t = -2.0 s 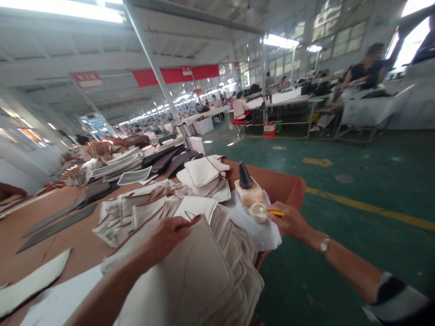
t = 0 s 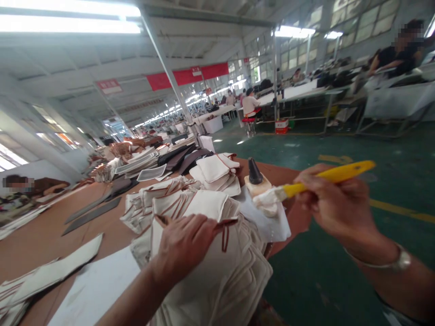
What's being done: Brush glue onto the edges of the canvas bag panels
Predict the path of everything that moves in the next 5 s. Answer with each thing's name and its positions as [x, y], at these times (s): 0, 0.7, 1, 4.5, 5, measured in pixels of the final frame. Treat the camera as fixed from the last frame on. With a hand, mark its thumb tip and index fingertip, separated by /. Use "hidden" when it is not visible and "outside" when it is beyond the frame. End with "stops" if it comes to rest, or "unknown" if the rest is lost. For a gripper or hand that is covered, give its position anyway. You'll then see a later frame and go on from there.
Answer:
yellow-handled glue brush: [309, 184] [325, 199] [294, 204] hidden [284, 209]
brown-trimmed canvas panel: [194, 263] [45, 271] [45, 271] hidden hidden
brown-trimmed canvas panel: hidden [145, 275] [151, 278] [69, 258] [69, 258]
brown-trimmed canvas panel: hidden hidden hidden [208, 233] [198, 240]
right hand: [301, 176]/[301, 184] [319, 190]/[326, 199] [288, 196]/[290, 202] unknown

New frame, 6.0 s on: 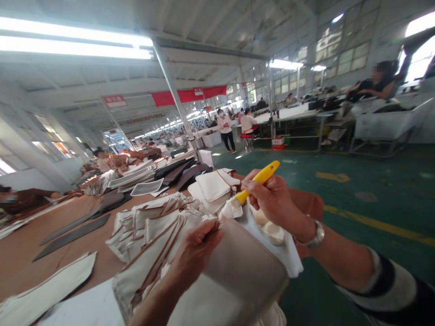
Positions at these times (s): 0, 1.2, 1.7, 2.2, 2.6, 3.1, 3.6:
yellow-handled glue brush: [249, 189] [313, 229] outside [308, 251] [281, 255] [216, 265] [214, 260]
brown-trimmed canvas panel: [231, 276] [186, 296] [183, 269] hidden hidden hidden hidden
left hand: [223, 231]/[215, 245] [237, 245]/[232, 249] [118, 182]/[161, 240] [173, 268]/[166, 268] [164, 278]/[163, 281] [171, 295]/[173, 291] [182, 307]/[183, 308]
right hand: [246, 180]/[249, 188] [297, 220]/[301, 232] outside [305, 239]/[311, 251] [273, 244]/[281, 249] [205, 258]/[209, 267] [209, 255]/[211, 262]

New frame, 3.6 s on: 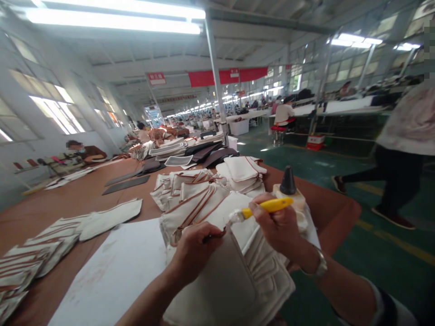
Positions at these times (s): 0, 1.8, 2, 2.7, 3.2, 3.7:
yellow-handled glue brush: [258, 209] hidden hidden [314, 215] [321, 236] [335, 214]
brown-trimmed canvas panel: [211, 285] [112, 210] [128, 216] stops
brown-trimmed canvas panel: hidden hidden hidden [224, 238] [226, 246] [230, 253]
left hand: [222, 238]/[222, 240] [104, 182]/[100, 183] [127, 174]/[125, 173] [233, 196]/[229, 204] [239, 206]/[237, 213] [246, 216]/[244, 217]

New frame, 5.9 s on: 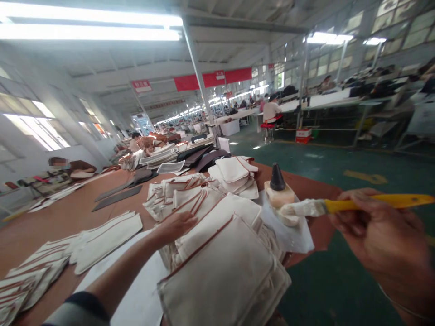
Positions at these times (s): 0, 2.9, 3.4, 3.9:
yellow-handled glue brush: [353, 205] hidden hidden [295, 211]
brown-trimmed canvas panel: hidden [214, 235] [227, 238] [231, 262]
left hand: [202, 221]/[195, 227] [192, 194]/[192, 199] [232, 199]/[228, 203] [249, 232]/[248, 234]

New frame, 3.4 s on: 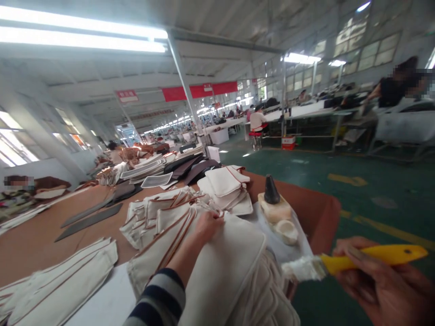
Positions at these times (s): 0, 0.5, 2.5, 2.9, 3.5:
yellow-handled glue brush: hidden [301, 238] hidden [300, 230] [322, 236]
brown-trimmed canvas panel: [221, 272] [227, 317] [84, 314] stops
brown-trimmed canvas panel: hidden hidden [199, 314] [208, 297] [214, 323]
left hand: [224, 219]/[221, 223] [248, 268]/[246, 268] [173, 246]/[170, 262] [215, 239]/[211, 246] [232, 264]/[227, 267]

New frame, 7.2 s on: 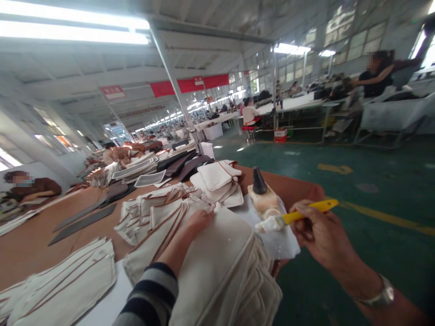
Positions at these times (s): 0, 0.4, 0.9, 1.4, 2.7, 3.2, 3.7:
yellow-handled glue brush: [296, 216] [291, 198] [266, 188] [297, 190] [354, 207] [282, 223] [244, 212]
brown-trimmed canvas panel: [209, 261] [219, 257] [238, 261] [209, 274] [49, 312] stops
brown-trimmed canvas panel: hidden hidden hidden hidden [211, 315] [221, 298] [226, 295]
right hand: [297, 205]/[296, 212] [291, 190]/[289, 197] [269, 180]/[269, 187] [290, 181]/[289, 190] [348, 197]/[353, 206] [279, 213]/[280, 220] [242, 204]/[245, 212]

